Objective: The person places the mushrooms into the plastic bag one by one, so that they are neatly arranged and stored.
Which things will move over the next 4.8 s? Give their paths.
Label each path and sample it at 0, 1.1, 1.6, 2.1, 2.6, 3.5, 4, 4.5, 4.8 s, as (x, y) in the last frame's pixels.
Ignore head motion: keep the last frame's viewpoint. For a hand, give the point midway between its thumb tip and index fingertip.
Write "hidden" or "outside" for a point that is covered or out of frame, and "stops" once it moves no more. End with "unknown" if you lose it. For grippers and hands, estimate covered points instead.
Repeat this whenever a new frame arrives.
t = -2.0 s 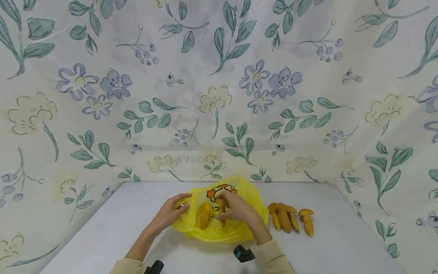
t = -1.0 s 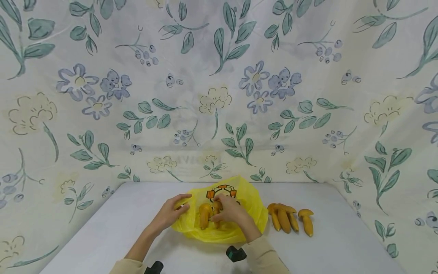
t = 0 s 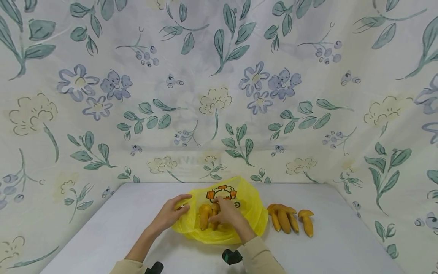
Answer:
right hand: (200, 209) (203, 209) (206, 207) (212, 206) (219, 205) (231, 202) (239, 202) (248, 201) (253, 202)

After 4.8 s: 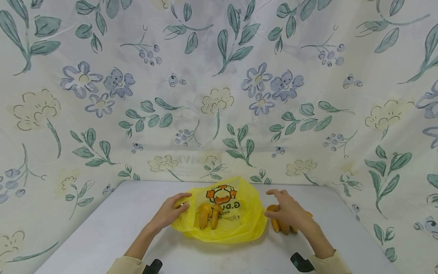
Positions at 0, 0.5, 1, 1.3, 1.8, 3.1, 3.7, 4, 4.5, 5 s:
right hand: (253, 202) (259, 203) (266, 201) (271, 201) (276, 204) (286, 210) (288, 212) (288, 213) (287, 215) (287, 216)

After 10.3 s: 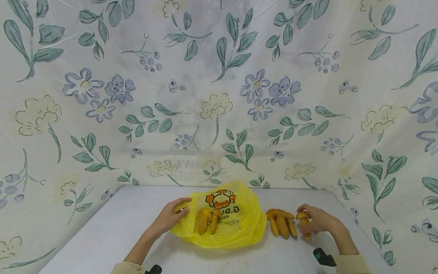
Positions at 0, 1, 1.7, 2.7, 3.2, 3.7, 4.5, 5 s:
orange-brown mushroom: (305, 225) (303, 219) (301, 217) (297, 218) (293, 218) (292, 218) (286, 217) (278, 214)
right hand: (286, 220) (285, 215) (283, 214) (279, 214) (276, 215) (273, 214) (267, 214) (260, 211)

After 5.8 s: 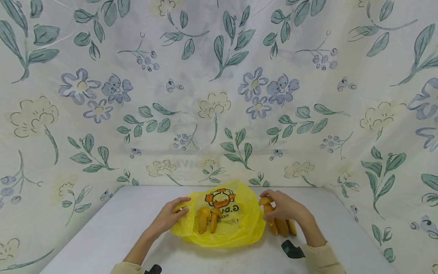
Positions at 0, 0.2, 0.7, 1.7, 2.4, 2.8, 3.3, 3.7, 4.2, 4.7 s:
orange-brown mushroom: (268, 209) (266, 207) (261, 204) (251, 207) (246, 209) (242, 211) (238, 211) (232, 213) (227, 215) (226, 217)
right hand: (250, 206) (248, 203) (243, 201) (234, 203) (229, 205) (225, 207) (221, 207) (215, 209) (211, 211) (211, 213)

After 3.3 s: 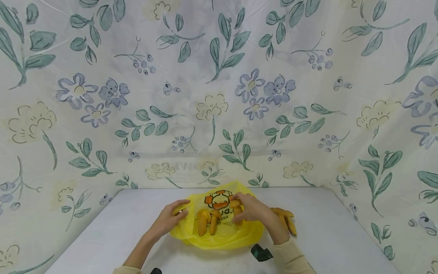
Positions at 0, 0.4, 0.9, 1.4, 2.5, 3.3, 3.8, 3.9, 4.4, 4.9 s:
orange-brown mushroom: (237, 212) (231, 214) (226, 217) (225, 219) (226, 221) stops
right hand: (220, 208) (214, 210) (210, 213) (210, 214) (211, 216) (213, 215) (214, 214) (214, 213) (215, 210) (225, 209)

